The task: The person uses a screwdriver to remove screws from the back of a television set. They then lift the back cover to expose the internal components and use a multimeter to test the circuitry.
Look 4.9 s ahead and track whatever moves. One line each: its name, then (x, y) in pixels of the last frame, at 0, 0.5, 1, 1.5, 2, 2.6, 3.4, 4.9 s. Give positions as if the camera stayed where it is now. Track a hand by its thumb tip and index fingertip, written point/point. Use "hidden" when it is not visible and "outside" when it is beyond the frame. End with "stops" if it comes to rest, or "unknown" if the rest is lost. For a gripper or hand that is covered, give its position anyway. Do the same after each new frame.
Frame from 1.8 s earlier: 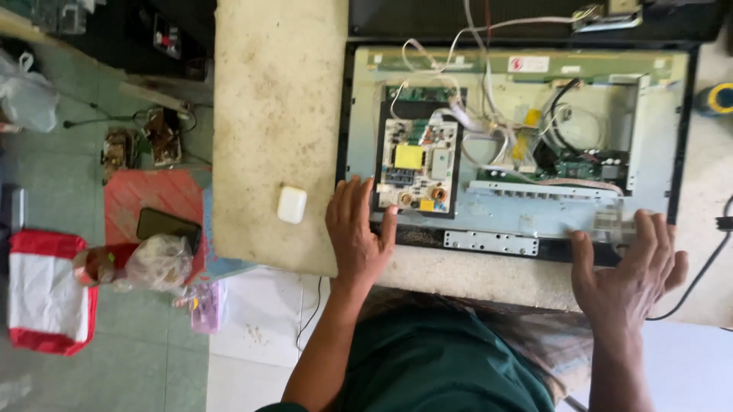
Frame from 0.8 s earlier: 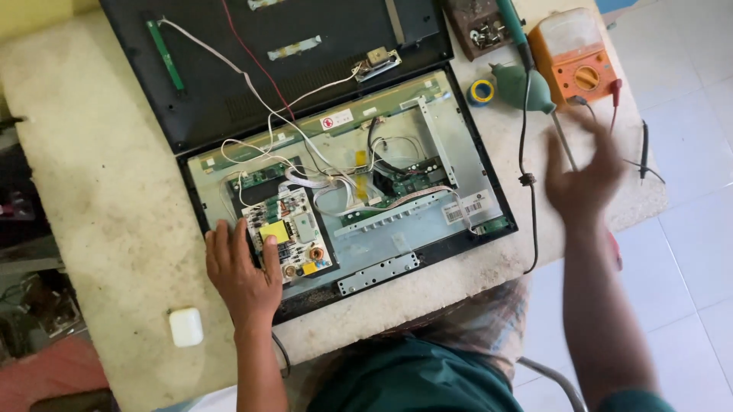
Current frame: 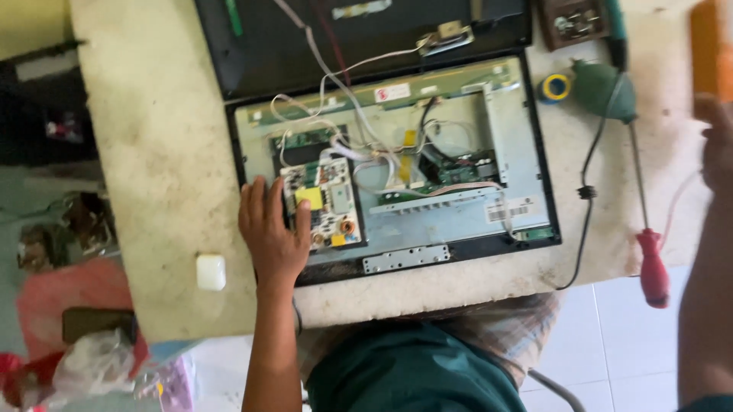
orange analog multimeter: (712, 51) (641, 91) (524, 157) (527, 155) (522, 150) (713, 203) hidden (557, 143)
red and black test leads: (680, 197) (666, 232) (626, 329) (650, 308) (683, 323) (601, 293) (600, 334) (508, 291)
left hand: (306, 206)/(282, 182) (316, 159)/(291, 130) (534, 200)/(528, 162) (526, 184)/(525, 162) (460, 193)/(445, 150) (609, 318)/(613, 317) (630, 388)/outside (482, 339)/(495, 354)

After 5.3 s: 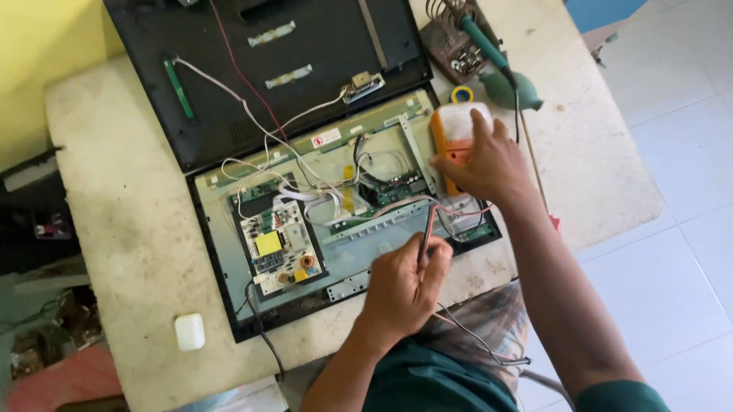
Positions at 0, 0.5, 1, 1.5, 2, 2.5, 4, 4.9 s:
orange analog multimeter: (460, 143) (485, 155) (487, 168) (481, 156) (473, 166) (447, 195) (424, 233) (413, 244)
red and black test leads: (431, 229) (454, 291) stops
left hand: (444, 250)/(448, 259) (427, 187)/(419, 173) (467, 189)/(466, 181) (446, 159)/(446, 149) (418, 189)/(409, 182) (413, 209)/(423, 180) (407, 299)/(395, 216) (419, 302)/(385, 222)
right hand: (431, 161)/(475, 110) (483, 146)/(476, 109) (513, 153)/(471, 136) (486, 144)/(452, 132) (441, 233)/(502, 109) (411, 251)/(475, 147) (469, 196)/(428, 182) (452, 274)/(445, 200)

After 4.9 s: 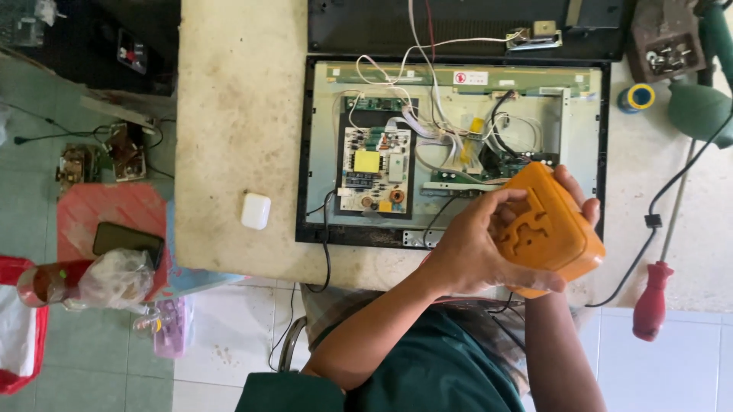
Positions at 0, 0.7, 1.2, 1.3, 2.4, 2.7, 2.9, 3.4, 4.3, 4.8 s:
orange analog multimeter: (547, 229) (568, 231) (615, 266) (618, 264) (536, 209) (545, 212) (543, 215) (561, 226) (668, 196) (672, 193)
black soldering iron cord: (653, 221) (653, 221) (653, 221) (653, 221) (653, 221) (646, 225) (658, 225) outside outside outside
left hand: (548, 290)/(522, 193) (599, 317)/(561, 184) (622, 330)/(590, 205) (618, 325)/(590, 197) (545, 221)/(514, 134) (550, 219)/(530, 136) (550, 221)/(529, 142) (574, 233)/(563, 157) outside/(712, 155) (703, 179)/(657, 124)
right hand: (562, 275)/(603, 200) (608, 239)/(627, 202) (615, 278)/(677, 229) (610, 273)/(676, 224) (623, 259)/(663, 255) (612, 280)/(614, 285) (639, 283)/(626, 287) outside outside outside

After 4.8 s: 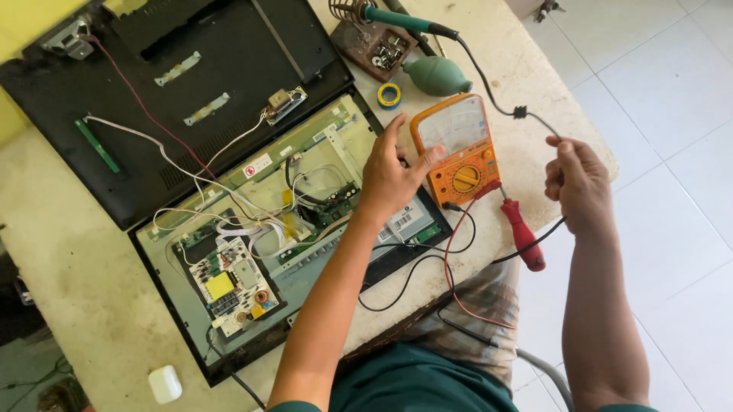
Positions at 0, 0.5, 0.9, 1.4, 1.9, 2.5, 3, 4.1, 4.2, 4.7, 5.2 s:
orange analog multimeter: (456, 151) (457, 150) (457, 150) (457, 150) (457, 150) (457, 150) (457, 150) (463, 152) (464, 153) (477, 145) (466, 159)
black soldering iron cord: (520, 112) (509, 140) (509, 140) (509, 140) (509, 144) (519, 140) (571, 76) (521, 145) stops
left hand: (437, 148)/(400, 114) (410, 292)/(406, 276) (400, 294)/(398, 283) (396, 297)/(396, 285) (398, 296)/(397, 284) (398, 297)/(398, 283) (398, 296)/(400, 282) (400, 301)/(402, 286) (401, 301)/(402, 286) (401, 302)/(403, 288) (393, 310)/(397, 297)
right hand: (565, 144)/(547, 144) (524, 228)/(551, 206) (484, 264)/(543, 238) (492, 274)/(556, 262) (490, 265)/(498, 274) (561, 281)/(569, 271) (619, 218)/(648, 185) (420, 185)/(481, 118) (420, 186)/(482, 114) (428, 171)/(499, 114) (401, 249)/(411, 229)

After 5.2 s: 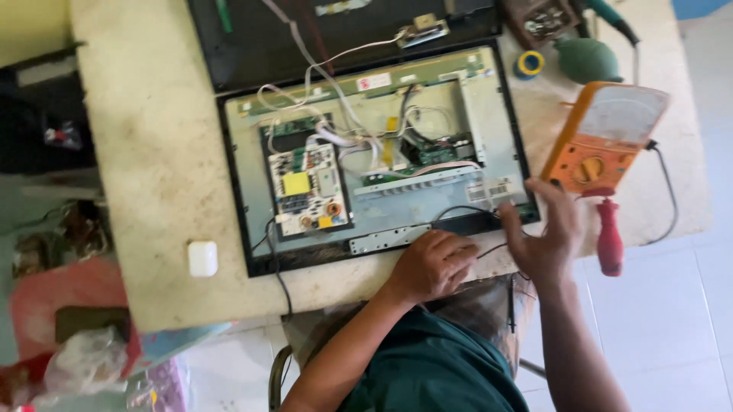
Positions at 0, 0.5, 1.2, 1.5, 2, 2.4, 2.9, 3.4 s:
left hand: (471, 259)/(478, 249) (381, 250)/(379, 243) (384, 252)/(382, 242) (385, 249)/(384, 240) (380, 247)/(378, 240) stops
right hand: (504, 204)/(531, 186) (465, 220)/(479, 219) (489, 212)/(497, 214) (494, 214)/(498, 215) stops

